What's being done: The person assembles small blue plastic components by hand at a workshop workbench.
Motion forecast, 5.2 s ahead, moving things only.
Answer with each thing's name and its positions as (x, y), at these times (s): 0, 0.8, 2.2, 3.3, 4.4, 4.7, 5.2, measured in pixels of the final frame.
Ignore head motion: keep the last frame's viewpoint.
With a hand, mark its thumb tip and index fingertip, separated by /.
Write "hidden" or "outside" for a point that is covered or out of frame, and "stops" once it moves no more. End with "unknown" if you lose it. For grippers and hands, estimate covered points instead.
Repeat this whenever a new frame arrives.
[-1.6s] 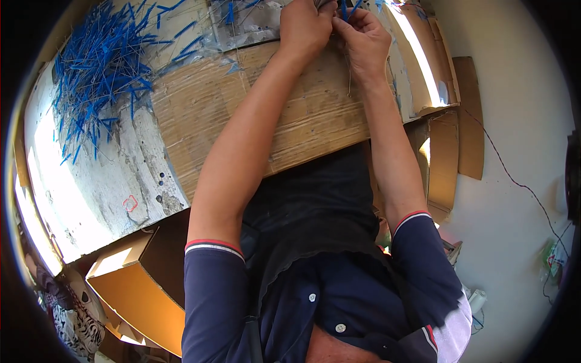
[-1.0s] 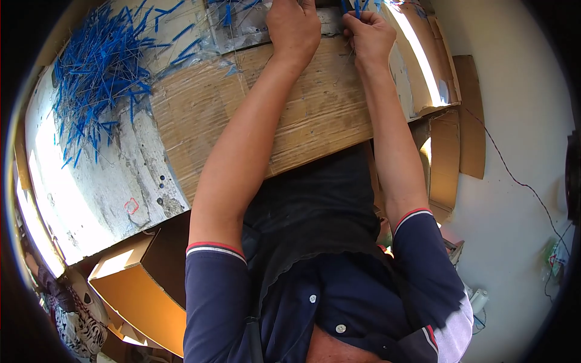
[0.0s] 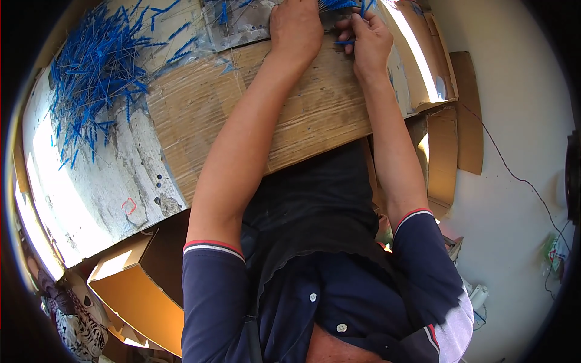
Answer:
large bundle of blue wire-stem brushes: (332, 4) hidden hidden outside hidden hidden (324, 2)
few blue wire-stem brushes: (363, 9) (350, 9) (353, 11) (348, 8) (347, 8) (348, 9) (350, 13)
single blue wire-stem brush: (345, 43) (352, 54) (342, 53) (336, 46) (337, 42) stops
left hand: (307, 7)/(310, 3) outside outside outside outside outside (306, 1)/outside
right hand: (353, 14)/(350, 12) (348, 18)/(344, 21) (351, 21)/(352, 25) (346, 14)/(347, 15) stops

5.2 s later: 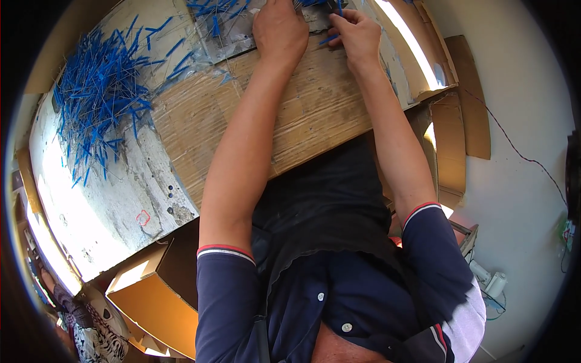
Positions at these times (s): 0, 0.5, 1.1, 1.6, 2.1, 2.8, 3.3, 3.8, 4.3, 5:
large bundle of blue wire-stem brushes: (310, 3) (315, 3) (313, 4) (311, 5) (313, 5) (315, 3) (316, 2) (304, 0) (302, 21) (304, 29)
single blue wire-stem brush: (329, 40) (331, 50) (331, 50) (332, 47) (333, 45) (332, 6) hidden hidden hidden hidden
left hand: (293, 4)/outside (290, 12)/(293, 6) (285, 3)/outside (289, 13)/(290, 5) (290, 12)/(291, 8) (286, 4)/outside (294, 11)/(293, 2) (286, 17)/(287, 11) (328, 27)/(326, 34) (331, 43)/(327, 46)
right hand: (334, 14)/(333, 15) (335, 16)/(335, 22) (328, 11)/(331, 16) (324, 35)/(328, 33) (337, 55)/(348, 54) (335, 14)/(337, 16) (341, 9)/(338, 16) (354, 9)/(344, 16) outside outside

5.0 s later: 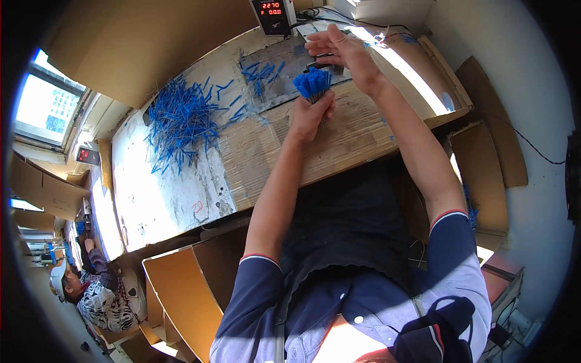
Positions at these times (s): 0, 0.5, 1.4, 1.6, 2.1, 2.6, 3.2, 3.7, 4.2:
large bundle of blue wire-stem brushes: (312, 87) (321, 97) (303, 107) (307, 117) (316, 139) (303, 162) (277, 202) (271, 220) (274, 223)
left hand: (332, 94)/(332, 97) (343, 117)/(340, 110) (326, 107)/(325, 102) (327, 119)/(325, 110) (309, 139)/(307, 120) (292, 165)/(284, 153) (265, 204)/(265, 192) (270, 218)/(269, 211) (275, 220)/(270, 209)
right hand: (325, 33)/(306, 45) (315, 111)/(303, 79) (321, 139)/(318, 109) (317, 147)/(311, 124) (318, 161)/(313, 163) (304, 178)/(295, 179) (278, 215)/(272, 213) (276, 232)/(272, 233) (281, 233)/(275, 237)

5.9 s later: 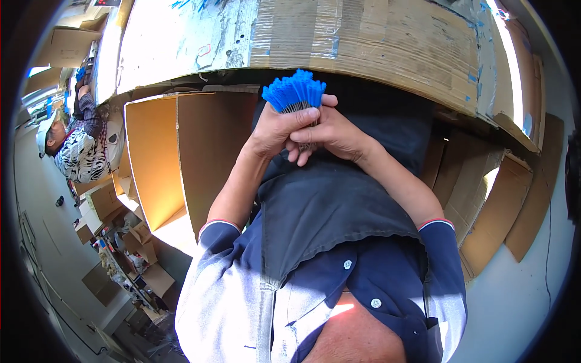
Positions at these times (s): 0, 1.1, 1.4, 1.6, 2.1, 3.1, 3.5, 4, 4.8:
large bundle of blue wire-stem brushes: (296, 101) (304, 121) (302, 102) (250, 91) (188, 127) (234, 101) (233, 101) hidden hidden
left hand: (315, 106)/(322, 95) (324, 144)/(322, 140) (312, 123)/(293, 94) (258, 113)/(237, 92) (196, 129)/(192, 129) (241, 109)/(234, 108) (244, 106)/(234, 105) (224, 107)/(224, 109) outside
right hand: (294, 133)/(287, 132) (288, 134)/(283, 114) (281, 105)/(284, 89) (249, 95)/(249, 59) (314, 68)/(279, 35) (320, 58)/(276, 31) (319, 56)/(275, 30) (304, 72)/(277, 37) outside

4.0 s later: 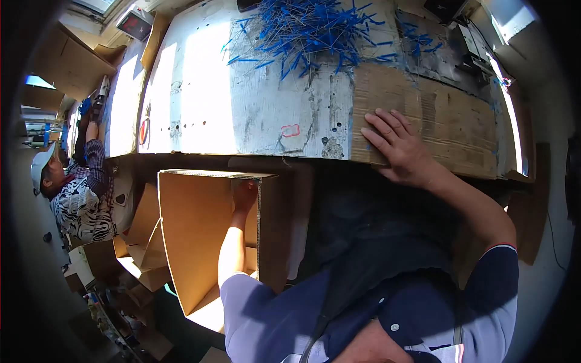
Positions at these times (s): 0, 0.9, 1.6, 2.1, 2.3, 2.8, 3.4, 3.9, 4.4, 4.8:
small bunch of blue wire-stem brushes: hidden hidden hidden (383, 73) (380, 65) (380, 64) (405, 52) (414, 47) (388, 60) (389, 56)
left hand: (253, 181)/(252, 184) (342, 25)/(336, 1) outside (390, 70)/(385, 64) (363, 38)/(347, 22) (323, 20)/(314, 12) outside (407, 74)/(410, 68) (383, 54)/(372, 39) (303, 51)/(297, 43)
right hand: (382, 163)/(367, 130) (376, 68)/(374, 72) (375, 65)/(372, 67) (375, 81)/(372, 72) (375, 73)/(367, 77) (377, 67)/(370, 76) (403, 51)/(388, 50) (407, 45)/(395, 47) (384, 65)/(377, 72) (385, 61)/(377, 65)

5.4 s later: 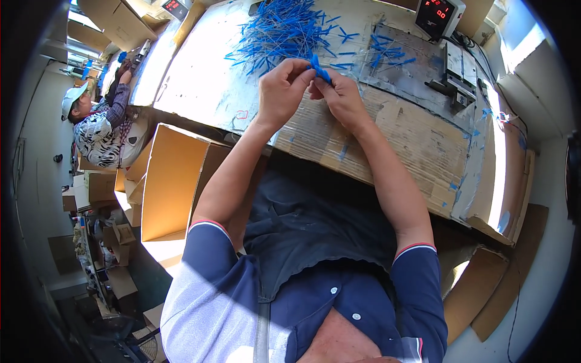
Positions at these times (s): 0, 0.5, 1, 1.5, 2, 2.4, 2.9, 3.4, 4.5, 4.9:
small bunch of blue wire-stem brushes: (320, 73) (335, 66) (336, 67) (327, 67) (338, 61) (338, 59) stops
left hand: (309, 71)/(306, 64) (273, 60)/(273, 44) (268, 59)/(270, 49) (311, 66)/(309, 62) (309, 74)/(309, 71) (326, 74)/(326, 71) (331, 78)/(331, 75) stops
right hand: (316, 77)/(311, 78) (330, 70)/(321, 71) (330, 71)/(322, 70) (319, 74)/(313, 72) (328, 70)/(323, 66) (329, 71)/(328, 67) (331, 73)/(326, 68) (333, 74)/(327, 67) (332, 75)/(323, 70) (332, 75)/(323, 69)

